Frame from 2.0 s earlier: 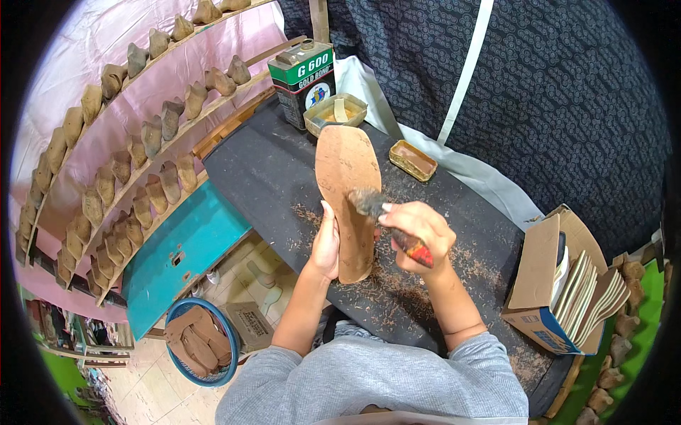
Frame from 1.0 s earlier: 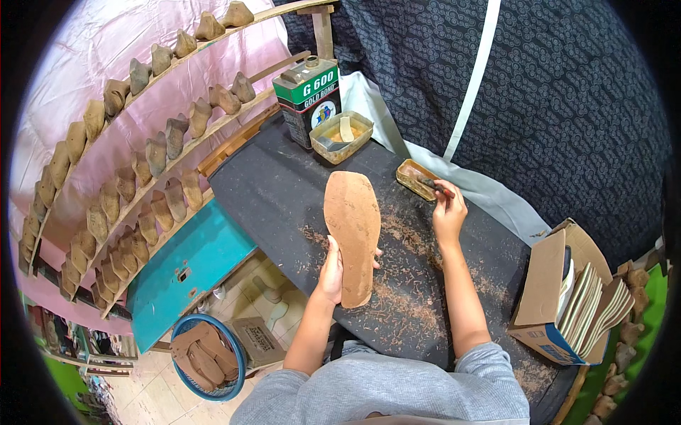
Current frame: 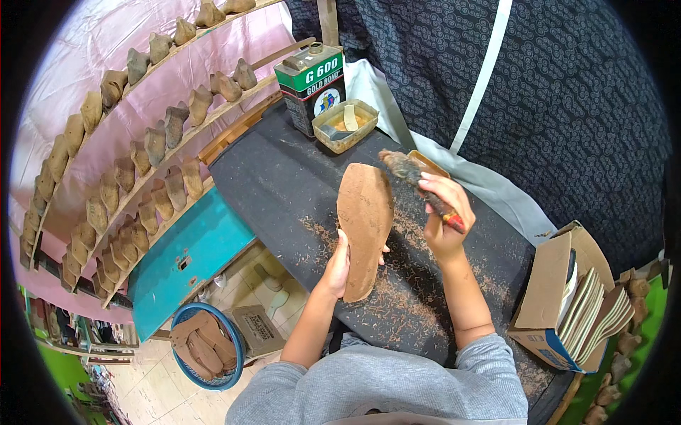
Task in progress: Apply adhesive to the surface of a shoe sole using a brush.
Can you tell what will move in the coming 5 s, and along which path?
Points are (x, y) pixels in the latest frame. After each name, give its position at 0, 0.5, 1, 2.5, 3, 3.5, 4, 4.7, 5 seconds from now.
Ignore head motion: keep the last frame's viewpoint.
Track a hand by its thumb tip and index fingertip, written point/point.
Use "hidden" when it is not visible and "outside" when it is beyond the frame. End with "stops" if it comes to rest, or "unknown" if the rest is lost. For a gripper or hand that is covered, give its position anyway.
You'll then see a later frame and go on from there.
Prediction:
brown shoe sole: (365, 228) (363, 230) (356, 228) (360, 228) (350, 224) (360, 231) (344, 225) (351, 230) (346, 229)
red-handled glue brush: (424, 187) (405, 217) (386, 239) (403, 229) (389, 265) (417, 206) (401, 253) (414, 234) (399, 262)
left hand: (338, 229)/(378, 231) (337, 230)/(379, 233) (331, 228)/(370, 227) (335, 229)/(376, 226) (323, 224)/(358, 212) (331, 231)/(376, 234) (316, 225)/(360, 223) (327, 226)/(372, 233) (319, 226)/(362, 230)
right hand: (428, 197)/(425, 183) (410, 230)/(401, 210) (388, 251)/(384, 234) (401, 243)/(402, 227) (388, 272)/(387, 261) (419, 219)/(416, 203) (405, 262)/(400, 248) (416, 240)/(416, 225) (407, 267)/(399, 256)

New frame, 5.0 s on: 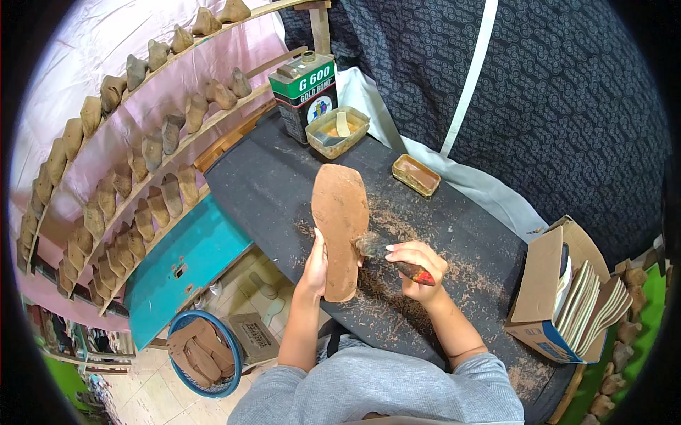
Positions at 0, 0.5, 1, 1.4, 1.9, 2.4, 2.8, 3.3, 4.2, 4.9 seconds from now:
brown shoe sole: (340, 229) (354, 236) (339, 216) (341, 213) (333, 206) (311, 201) (316, 202) (311, 201) (312, 203) (319, 201)
red-handled glue brush: (393, 258) (416, 193) (391, 238) (399, 234) (385, 244) (378, 264) (378, 258) (383, 258) (406, 268) (409, 266)
left hand: (314, 228)/(356, 231) (324, 233)/(368, 240) (314, 215)/(356, 212) (314, 212)/(356, 205) (301, 207)/(338, 193) (286, 207)/(325, 189) (286, 209)/(326, 190) (284, 208)/(323, 186) (287, 205)/(324, 185) (293, 201)/(335, 185)
right hand: (401, 263)/(393, 252) (422, 207)/(416, 190) (391, 246)/(388, 234) (396, 245)/(394, 230) (385, 257)/(383, 241) (380, 272)/(377, 258) (377, 269)/(377, 257) (383, 269)/(380, 256) (409, 272)/(403, 264) (413, 268)/(409, 263)

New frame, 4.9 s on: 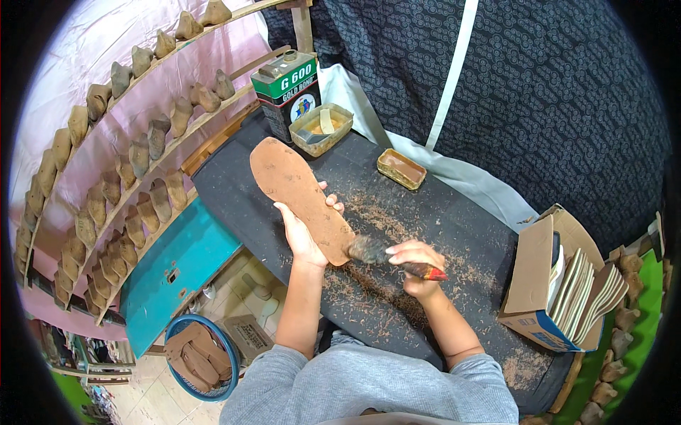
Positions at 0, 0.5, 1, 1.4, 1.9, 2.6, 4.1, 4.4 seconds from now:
brown shoe sole: (302, 199) (301, 199) (305, 197) (295, 197) (308, 198) (296, 194) (292, 193) (286, 191)
red-handled glue brush: (395, 260) (396, 265) (392, 261) (411, 225) (415, 170) (414, 187) (389, 255) (378, 274)
left hand: (276, 200)/(318, 182) (275, 202)/(307, 179) (290, 203)/(310, 183) (280, 206)/(302, 184) (292, 207)/(317, 186) (281, 204)/(306, 181) (270, 198)/(308, 177) (267, 198)/(300, 175)
right hand: (399, 263)/(394, 258) (402, 267)/(394, 260) (395, 264)/(390, 257) (421, 234)/(414, 221) (424, 173)/(422, 164) (422, 194)/(418, 183) (392, 264)/(386, 253) (383, 280)/(378, 270)

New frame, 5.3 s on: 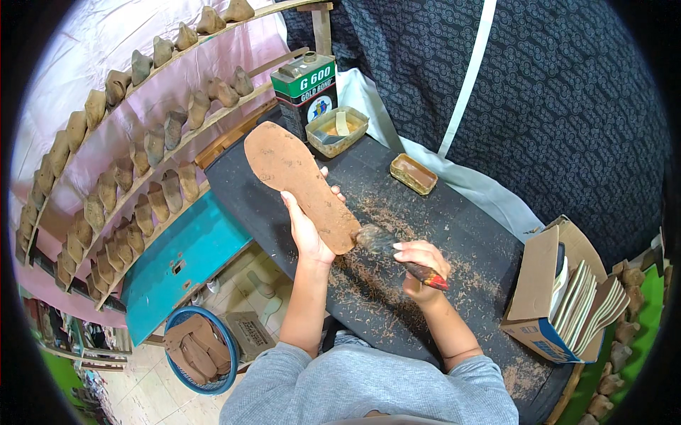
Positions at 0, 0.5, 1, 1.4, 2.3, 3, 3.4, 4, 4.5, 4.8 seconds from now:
brown shoe sole: (301, 185) (306, 186) (310, 185) (334, 193) (327, 198) (342, 214) (352, 212) (347, 221) (318, 254) (291, 307)
red-handled glue brush: (402, 257) (388, 270) (400, 255) (410, 248) (383, 271) (424, 179) (427, 183) (412, 180) stops
left hand: (282, 192)/(315, 168) (287, 192)/(315, 169) (291, 192)/(324, 172) (316, 199)/(348, 185) (310, 203)/(341, 189) (324, 220)/(357, 217) (332, 218)/(356, 215) (322, 243)/(328, 228) (310, 297)/(304, 277) (295, 345)/(288, 332)
right hand: (399, 265)/(399, 254) (388, 274)/(384, 265) (402, 262)/(397, 251) (397, 258)/(399, 243) (391, 276)/(380, 265) (430, 186)/(428, 174) (437, 195)/(431, 178) (361, 226)/(360, 215) (328, 260)/(327, 245) (298, 313)/(294, 299)

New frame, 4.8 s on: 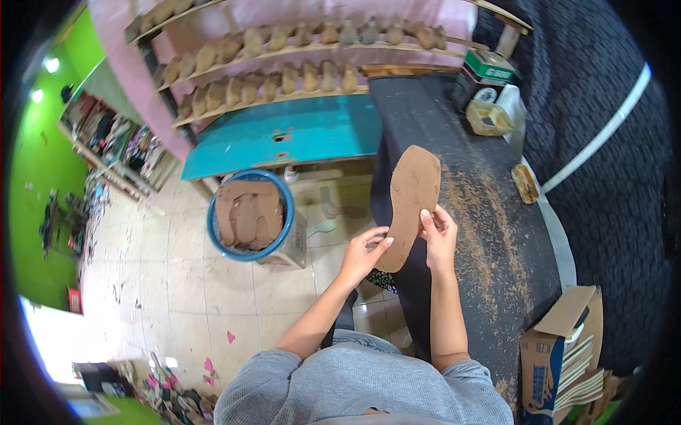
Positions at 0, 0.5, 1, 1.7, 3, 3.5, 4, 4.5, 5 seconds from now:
brown shoe sole: (411, 207) (317, 220) (256, 225) (246, 213) (248, 211) (248, 211) (248, 211) hidden hidden
left hand: (392, 239)/(387, 228) (303, 263)/(303, 255) (228, 248)/(229, 241) (225, 217)/(216, 213) (213, 190)/(213, 189) (291, 243)/(289, 243) (420, 348)/(414, 345) (504, 370)/(503, 367) (570, 359)/(572, 355)
right hand: (424, 210)/(421, 200) (328, 219)/(326, 212) (278, 204)/(280, 200) (270, 216)/(278, 199) (267, 212)/(270, 210) (334, 324)/(338, 324) (431, 415)/(426, 414) (494, 411)/(490, 413) (558, 394)/(556, 396)

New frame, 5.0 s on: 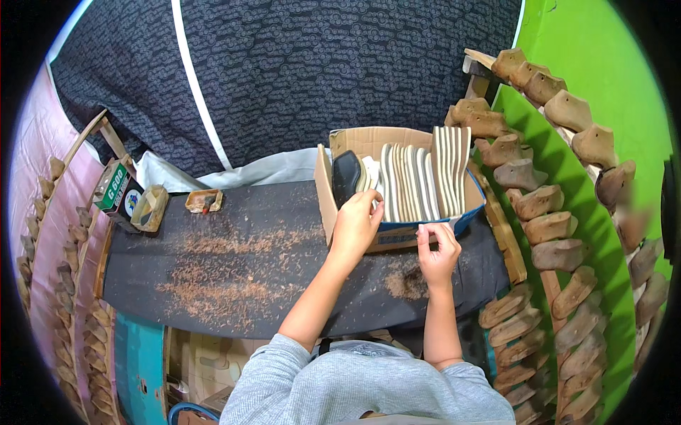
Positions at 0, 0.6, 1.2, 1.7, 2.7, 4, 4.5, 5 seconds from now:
red-handled glue brush: (206, 203) (206, 203) (206, 203) (206, 203) (206, 203) (206, 203) (214, 205) (188, 194)
brown shoe sole: (384, 183) (384, 183) (387, 181) (386, 182) (381, 157) (188, 244) (168, 253) (165, 246)
left hand: (380, 206)/(375, 203) (385, 215)/(373, 211) (382, 209)/(370, 210) (381, 203)/(370, 198) (358, 216)/(359, 205) (182, 248)/(187, 240) (164, 259)/(169, 250) (153, 256)/(169, 242)
right hand: (421, 227)/(423, 230) (420, 198)/(422, 200) (412, 201)/(416, 205) (412, 200)/(415, 203) (402, 194)/(397, 186) (212, 259)/(208, 252) (218, 214)/(213, 203) (194, 199)/(186, 189)

